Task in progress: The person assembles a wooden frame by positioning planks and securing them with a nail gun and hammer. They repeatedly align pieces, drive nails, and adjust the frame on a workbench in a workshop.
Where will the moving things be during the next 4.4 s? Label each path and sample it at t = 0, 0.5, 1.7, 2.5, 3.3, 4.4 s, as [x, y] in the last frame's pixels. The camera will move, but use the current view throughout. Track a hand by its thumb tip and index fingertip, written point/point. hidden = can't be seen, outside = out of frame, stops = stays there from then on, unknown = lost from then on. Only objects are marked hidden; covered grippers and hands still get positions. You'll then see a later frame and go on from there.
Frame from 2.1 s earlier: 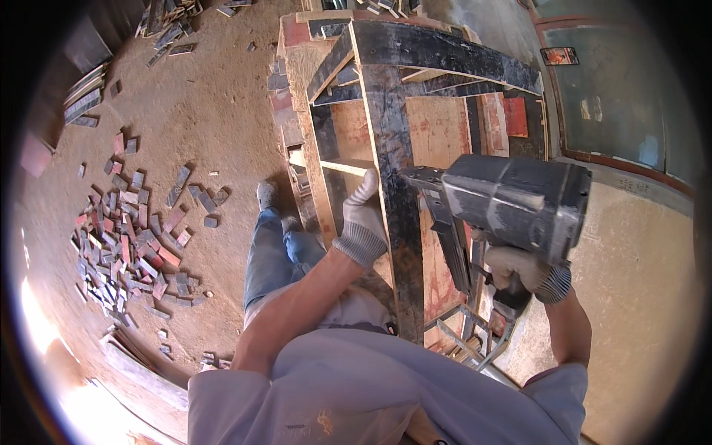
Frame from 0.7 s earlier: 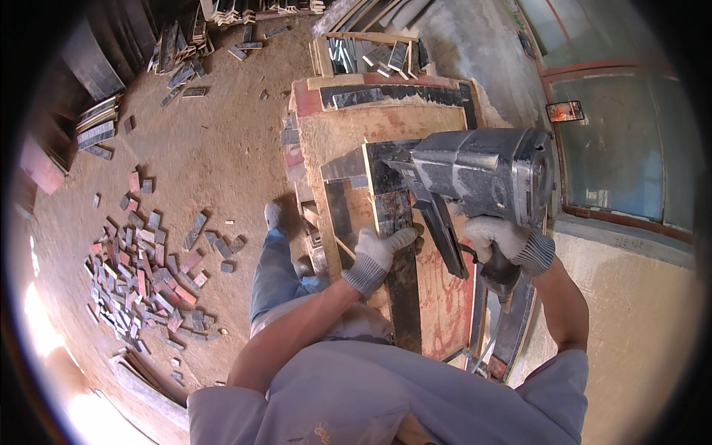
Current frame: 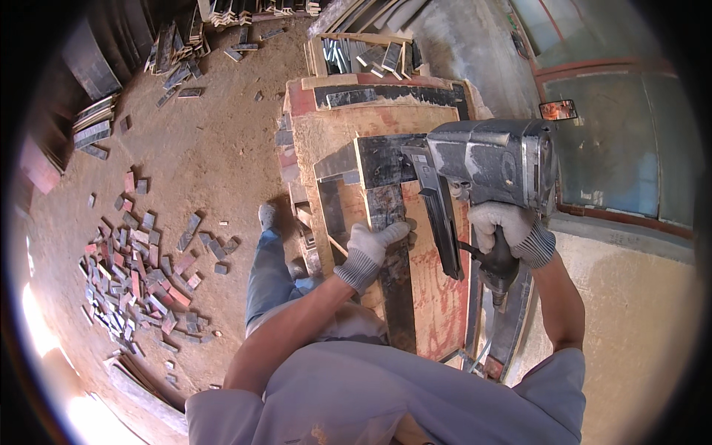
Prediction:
black pneumatic nail gun: [484, 180] [488, 206] [485, 239] [475, 271] [517, 215] [490, 225]
black plywood frame: [428, 239] [428, 238] [428, 244] [427, 248] [476, 211] [480, 175]
left hand: [404, 226]/[403, 218] [404, 229]/[405, 223] [405, 254]/[390, 252] [405, 253]/[383, 256] [327, 118]/[328, 131] [427, 159]/[429, 179]
right hand: [476, 216]/[485, 236] [478, 248]/[492, 262] [472, 275]/[472, 282] [464, 308]/[469, 320] [507, 237]/[490, 225] [456, 213]/[457, 226]

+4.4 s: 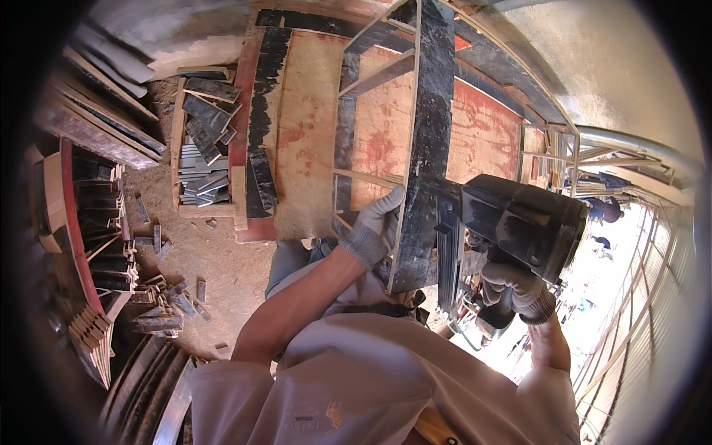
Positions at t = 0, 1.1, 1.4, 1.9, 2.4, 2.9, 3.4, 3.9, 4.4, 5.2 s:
black pneumatic nail gun: [510, 234] [507, 234] [505, 231] [512, 235] [509, 238] [538, 210] [543, 115] [524, 89] [527, 96] [545, 140]
black plywood frame: [451, 150] [455, 155] [459, 155] [461, 155] [457, 156] [464, 143] [452, 108] [452, 110] [450, 126] [440, 180]
left hand: [400, 188]/[418, 191] [399, 185]/[418, 187] [396, 184]/[417, 187] [379, 173]/[415, 185] [365, 169]/[408, 185] [358, 157]/[369, 169] [402, 51]/[435, 67] [414, 58]/[434, 67] [397, 50]/[432, 80] [465, 143]/[461, 109]
right hand: [486, 270]/[495, 283] [482, 269]/[487, 275] [485, 266]/[491, 276] [489, 268]/[497, 276] [481, 275]/[490, 280] [524, 240]/[532, 256] [532, 144]/[523, 140] [514, 123]/[523, 128] [519, 127]/[502, 120] [535, 172]/[546, 196]

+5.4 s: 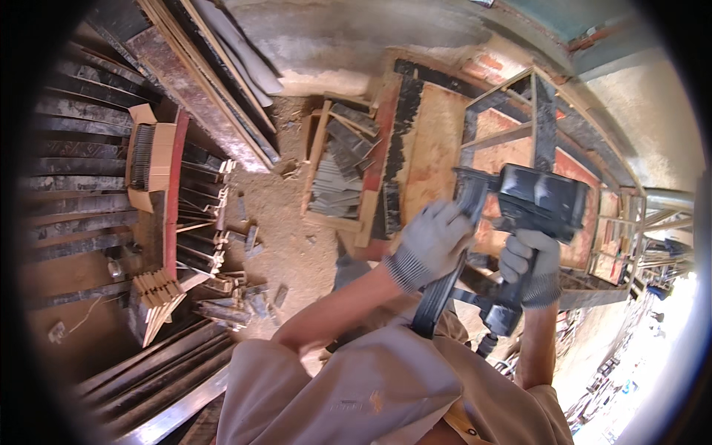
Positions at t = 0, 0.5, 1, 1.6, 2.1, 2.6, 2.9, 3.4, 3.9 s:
black pneumatic nail gun: [523, 220] [410, 236] [411, 253] [421, 254] [421, 254] [421, 254] [412, 252] [420, 254] [435, 258]
silver nail strip: hidden hidden hidden [374, 228] [348, 223] [376, 237] [395, 237] stops
silver nail strip: hidden hidden hidden [392, 236] [388, 266] [388, 256] [395, 262] [387, 266] [386, 266]
left hand: [471, 240]/[465, 233] [357, 302]/[352, 298] [345, 200]/[337, 196] [371, 242]/[374, 234] [352, 233]/[345, 244] [382, 250]/[385, 244] [380, 253]/[378, 244] [384, 272]/[376, 255] [388, 282]/[373, 264]
right hand: [524, 230]/[535, 247] [418, 229]/[420, 239] [416, 262]/[409, 269] [380, 244]/[378, 243] [389, 264]/[385, 275] [391, 266]/[390, 261] [395, 273]/[394, 271] [389, 276]/[389, 272] [388, 271]/[386, 274]

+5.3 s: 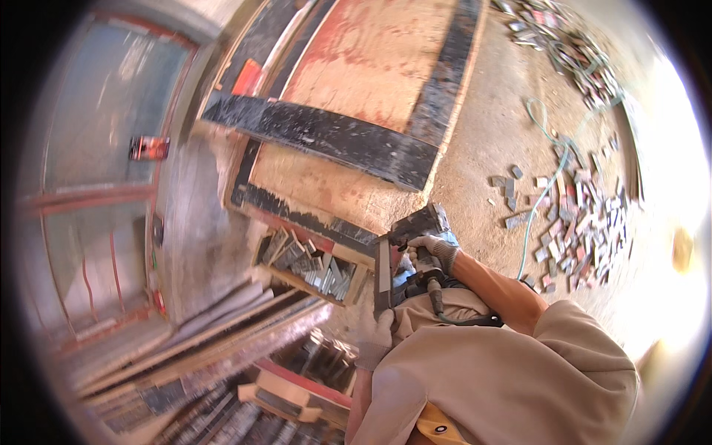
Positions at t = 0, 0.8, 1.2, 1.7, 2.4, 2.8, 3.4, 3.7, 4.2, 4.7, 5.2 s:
black pneumatic nail gun: [414, 239] [510, 258] [493, 244] [512, 261] [400, 271] [394, 271] [397, 261] [396, 262] [400, 252] [403, 236] [457, 225]
black plywood frame: [350, 72] [350, 72] [383, 69] [381, 67] [354, 77] [354, 80] [342, 97] [340, 99] [349, 115] [350, 123] [357, 101]
left hand: [388, 314]/[372, 293] [407, 231]/[395, 201] [334, 99]/[319, 104] [332, 98]/[316, 104] [356, 91]/[340, 102] [360, 92]/[346, 105] [364, 92]/[352, 96] [363, 96]/[353, 104] [358, 93]/[347, 98] [354, 96]/[338, 98] [339, 88]/[318, 90]
right hand: [409, 241]/[412, 247] [480, 253]/[485, 271] [457, 245]/[466, 266] [466, 275]/[463, 282] [412, 274]/[426, 236] [411, 275]/[429, 243] [426, 263]/[435, 233] [425, 262]/[435, 245] [418, 262]/[425, 232] [417, 242]/[423, 228] [444, 237]/[447, 244]

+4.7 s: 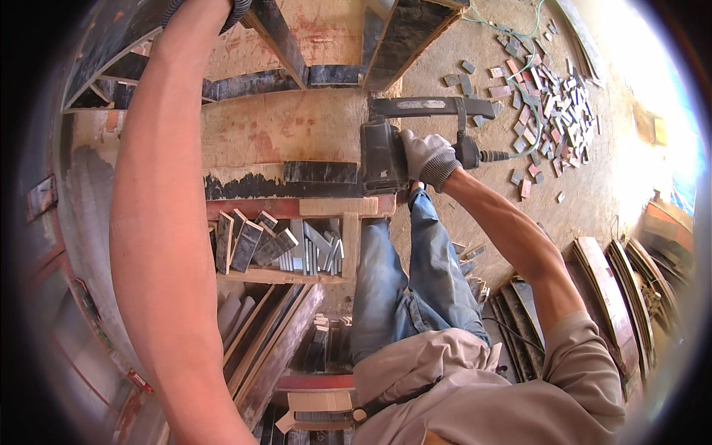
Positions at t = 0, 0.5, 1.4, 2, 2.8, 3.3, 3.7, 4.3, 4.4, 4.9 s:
black pneumatic nail gun: [398, 147] [482, 99] [474, 84] [568, 32] hidden hidden hidden hidden hidden hidden
black plywood frame: [267, 28] outside outside outside hidden hidden hidden hidden hidden hidden
left hand: outside outside outside/[204, 10] outside unknown
right hand: [408, 156]/[411, 135] [446, 136]/[454, 144] [444, 129]/[457, 136] [551, 72]/[551, 73] outside outside unknown

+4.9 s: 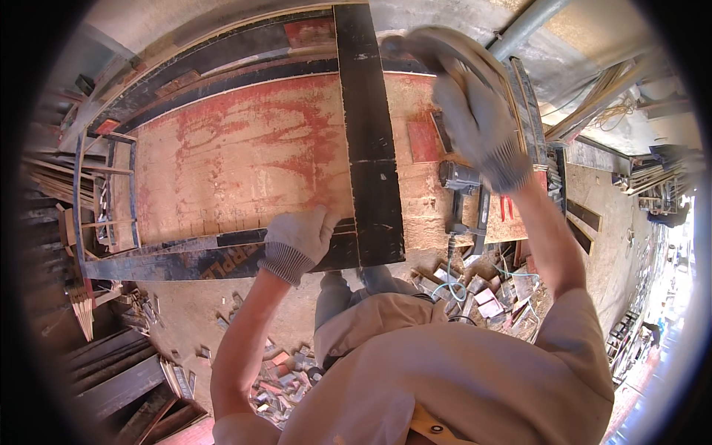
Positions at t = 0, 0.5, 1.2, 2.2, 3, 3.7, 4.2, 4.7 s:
black plywood frame: [261, 150] [255, 155] [252, 165] [233, 170] [228, 172] [234, 171] [269, 189] [327, 172]
claw hammer: [456, 78] [427, 141] [479, 203] [390, 263] [333, 275] [314, 277] [424, 259] [443, 271]
left hand: [334, 216]/[321, 220] [337, 211]/[322, 216] [341, 209]/[326, 209] [311, 197]/[297, 209] [300, 204]/[303, 199] [306, 182]/[303, 204] [324, 217]/[309, 193] [355, 214]/[339, 189]
right hand: [437, 92]/[434, 84] [411, 155]/[424, 148] [446, 237]/[454, 204] [376, 273]/[379, 239] [309, 298]/[301, 261] [296, 295]/[318, 276] [416, 277]/[420, 272] [450, 262]/[428, 271]

